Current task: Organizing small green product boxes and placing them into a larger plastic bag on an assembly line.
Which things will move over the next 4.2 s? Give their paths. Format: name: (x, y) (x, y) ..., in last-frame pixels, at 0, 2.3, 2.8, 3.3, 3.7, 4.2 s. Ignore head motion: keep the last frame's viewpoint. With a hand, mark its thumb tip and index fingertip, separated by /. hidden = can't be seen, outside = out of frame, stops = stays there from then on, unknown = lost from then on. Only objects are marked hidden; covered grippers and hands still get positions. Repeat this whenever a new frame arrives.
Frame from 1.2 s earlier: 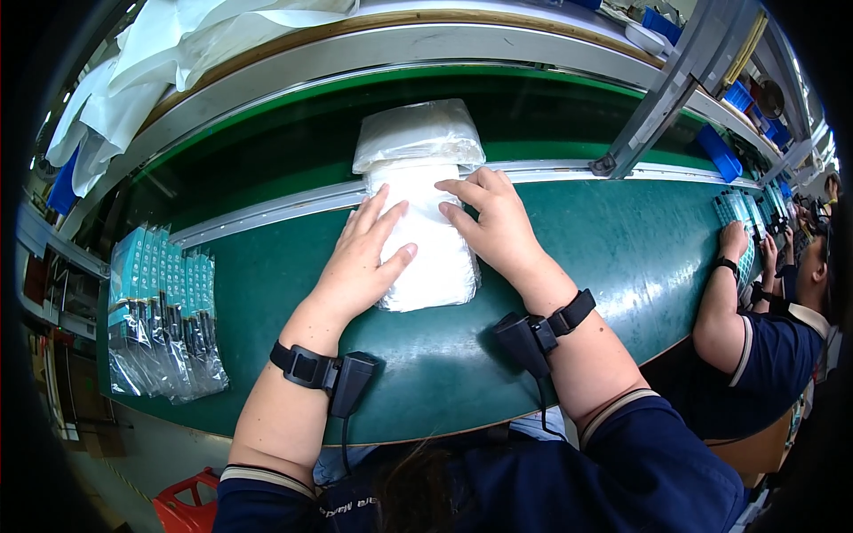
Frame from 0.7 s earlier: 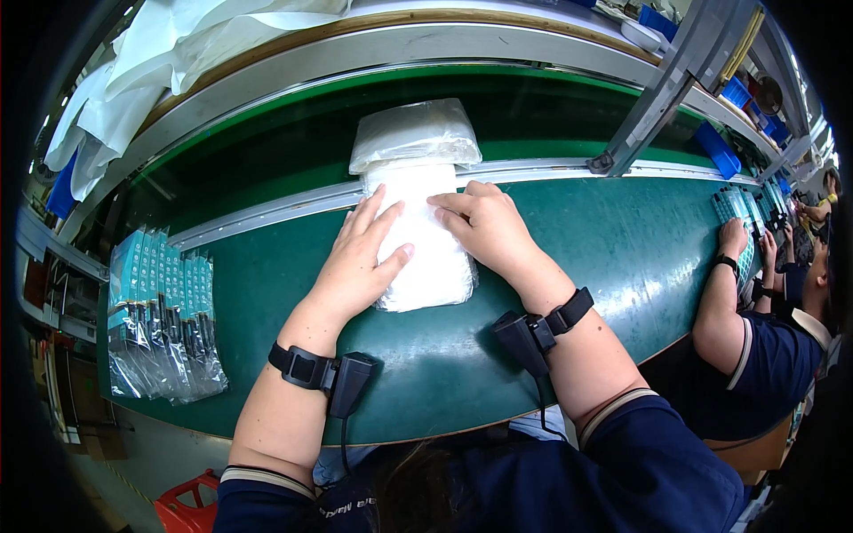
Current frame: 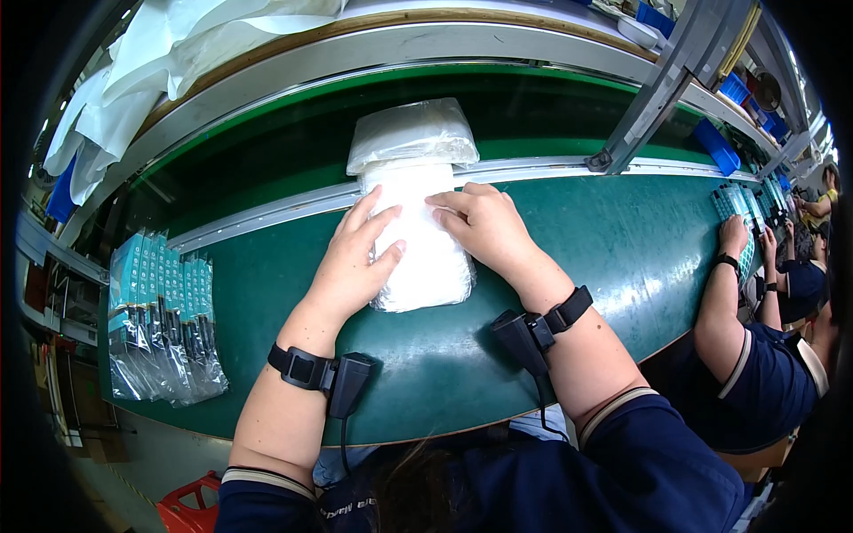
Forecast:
left hand: (400, 248)/(398, 213) (397, 248)/(398, 218) (397, 247)/(399, 217) (403, 246)/(405, 210) (435, 297)/(422, 215) (433, 309)/(431, 225)
right hand: (441, 215)/(433, 199) (428, 236)/(423, 211) (428, 236)/(423, 211) (427, 237)/(422, 212) (429, 231)/(426, 208) (455, 170)/(455, 156)

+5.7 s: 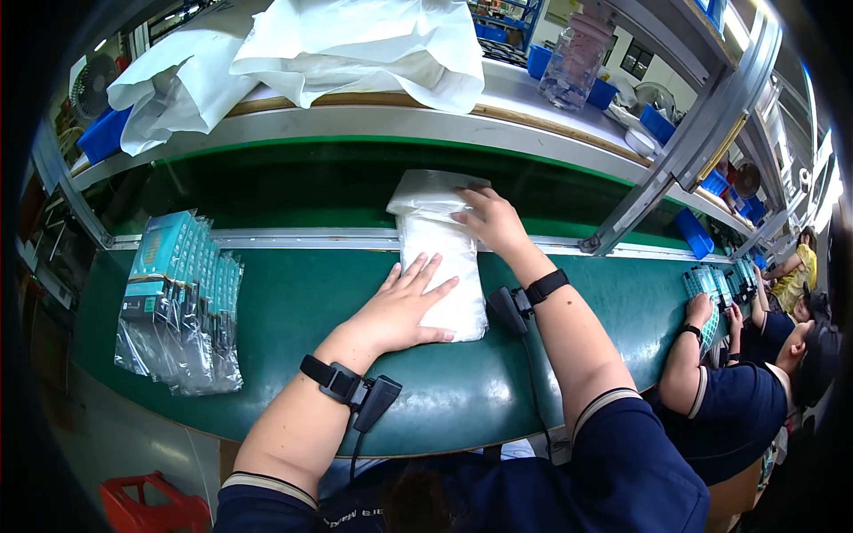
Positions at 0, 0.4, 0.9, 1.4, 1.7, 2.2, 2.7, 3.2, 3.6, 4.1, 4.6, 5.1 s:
right hand: (454, 217)/(460, 190) (479, 189)/(480, 184) (482, 184)/(480, 182) (473, 205)/(471, 201) (472, 212)/(470, 200) (450, 261)/(448, 240) (455, 253)/(456, 231) (470, 266)/(474, 247) (466, 269)/(466, 257) (465, 271)/(464, 261) (460, 275)/(461, 260) (461, 279)/(462, 262)

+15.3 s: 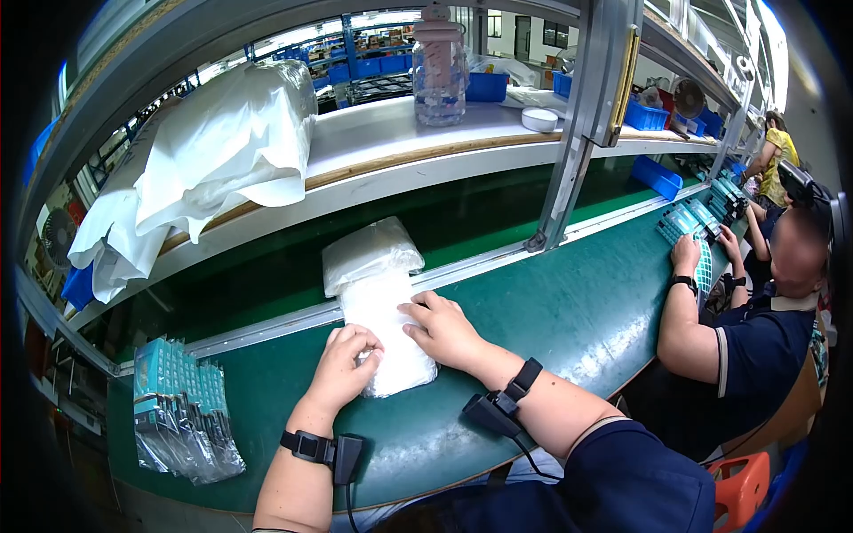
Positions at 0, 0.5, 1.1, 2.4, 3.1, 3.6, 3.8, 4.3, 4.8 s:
right hand: (407, 330)/(401, 308) (406, 330)/(400, 308) (406, 331)/(398, 308) (406, 324)/(392, 299) (477, 413)/(473, 413) (446, 421)/(438, 407) (437, 433)/(426, 415) (428, 491)/(405, 470) (389, 476)/(364, 420)

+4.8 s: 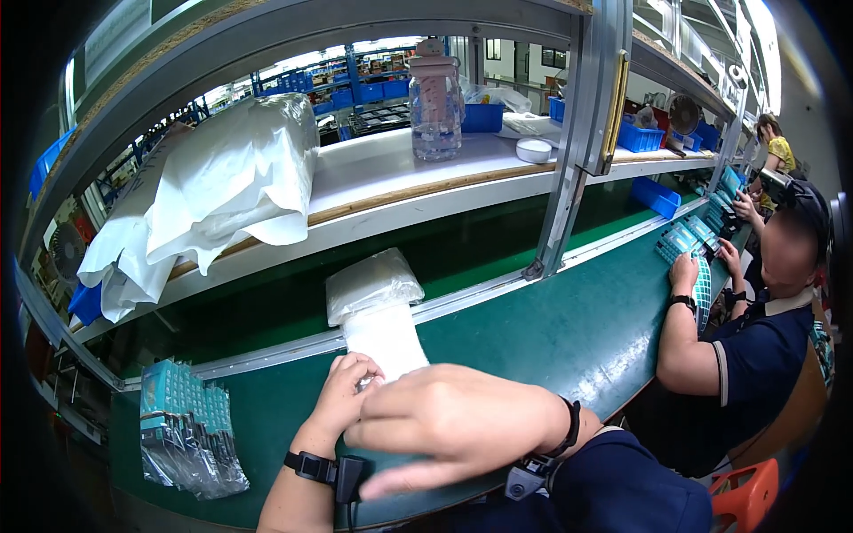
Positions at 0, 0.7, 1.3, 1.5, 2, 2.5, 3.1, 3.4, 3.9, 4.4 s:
right hand: (387, 493)/(365, 442) (420, 345)/(444, 324) (421, 332)/(445, 339) (424, 336)/(448, 344) (420, 333)/(440, 344) (425, 330)/(432, 328) (457, 301)/(435, 310) (456, 301)/(436, 313) (454, 306)/(436, 317) (449, 309)/(434, 319)

